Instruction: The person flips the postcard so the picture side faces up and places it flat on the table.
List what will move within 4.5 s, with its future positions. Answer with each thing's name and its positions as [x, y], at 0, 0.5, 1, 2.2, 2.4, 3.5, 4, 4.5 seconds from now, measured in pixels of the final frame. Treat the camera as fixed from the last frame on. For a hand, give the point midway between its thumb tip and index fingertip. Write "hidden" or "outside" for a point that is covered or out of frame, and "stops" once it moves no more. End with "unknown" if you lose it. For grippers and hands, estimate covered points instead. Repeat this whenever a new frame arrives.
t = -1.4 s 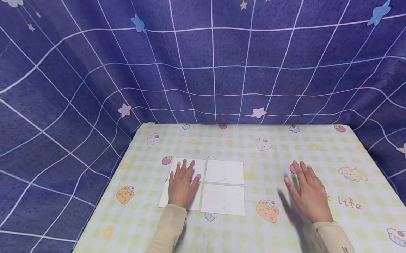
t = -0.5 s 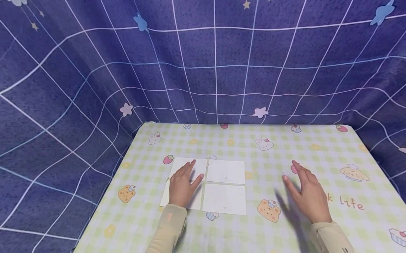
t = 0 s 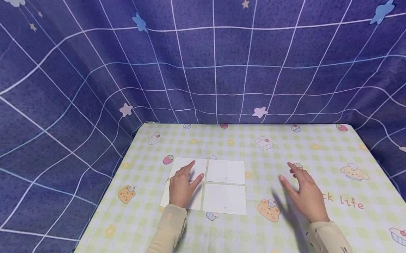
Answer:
left hand: [195, 168] [196, 170] [201, 177] [206, 189] [207, 190] [208, 193] stops
right hand: [281, 170] [276, 171] [267, 175] [249, 185] [247, 186] [238, 194] stops

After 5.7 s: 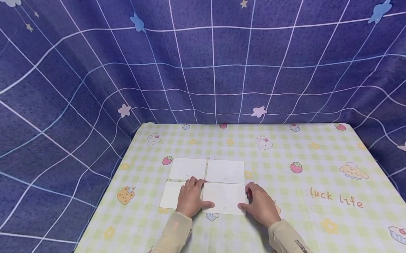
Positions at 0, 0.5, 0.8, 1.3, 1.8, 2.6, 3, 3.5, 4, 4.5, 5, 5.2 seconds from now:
white postcard with green front: [225, 198] [226, 198] [226, 197] [226, 196] [228, 195] [236, 186] [239, 186] [240, 180] [240, 184] stops
left hand: [205, 193] [205, 197] [206, 197] [205, 198] [206, 196] [211, 186] [214, 185] [212, 182] [212, 183] [214, 183] [219, 185] [219, 185]
right hand: [238, 200] [239, 199] [240, 199] [240, 204] [242, 201] [251, 192] [254, 186] [258, 185] [256, 185] [259, 187] stops

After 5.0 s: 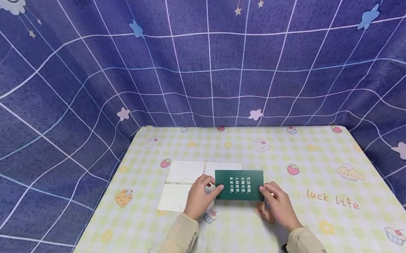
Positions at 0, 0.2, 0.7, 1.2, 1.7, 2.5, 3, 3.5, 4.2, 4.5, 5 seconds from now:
white postcard with green front: [239, 185] [239, 185] [241, 186] [246, 189] [254, 192] [269, 197] [276, 199] [284, 203] [293, 205] [295, 207] [297, 208]
left hand: [216, 187] [216, 187] [217, 188] [222, 192] [230, 195] [243, 199] [249, 202] [258, 205] [265, 209] [267, 210] [269, 206]
right hand: [255, 189] [254, 191] [255, 192] [261, 196] [269, 199] [283, 204] [291, 206] [300, 210] [309, 212] [311, 213] [315, 216]

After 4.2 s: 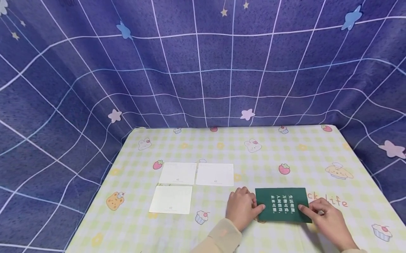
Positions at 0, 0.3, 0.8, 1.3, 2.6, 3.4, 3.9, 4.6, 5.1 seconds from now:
left hand: [256, 208] [257, 210] [260, 205] [260, 205] [249, 200] [232, 198] [222, 196] [214, 194] [204, 191]
right hand: [299, 211] [301, 212] [304, 214] [301, 214] [287, 198] [268, 195] [254, 193] [240, 191] [229, 190]

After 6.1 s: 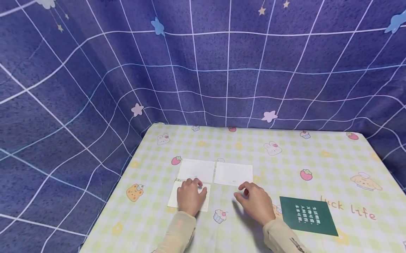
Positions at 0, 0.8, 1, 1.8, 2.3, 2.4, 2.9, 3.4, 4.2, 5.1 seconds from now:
left hand: [199, 188] [187, 187] [184, 187] [174, 188] [173, 188] stops
right hand: [232, 193] [217, 196] [215, 197] [204, 198] [202, 193] [201, 194] [201, 193] [202, 193] [201, 196] [205, 194]

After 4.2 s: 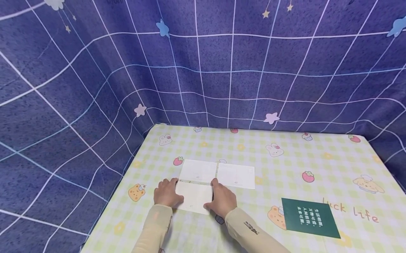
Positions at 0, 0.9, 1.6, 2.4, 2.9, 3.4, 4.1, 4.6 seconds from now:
white postcard: [192, 197] [195, 195] [195, 194] [195, 193] [196, 193] [198, 191] [207, 189] [219, 188]
left hand: [175, 189] [176, 192] [176, 189] [176, 191] [176, 190] [177, 189] [186, 188] [198, 186]
right hand: [203, 196] [207, 194] [205, 197] [207, 195] [208, 197] [210, 196] [221, 193] [234, 193]

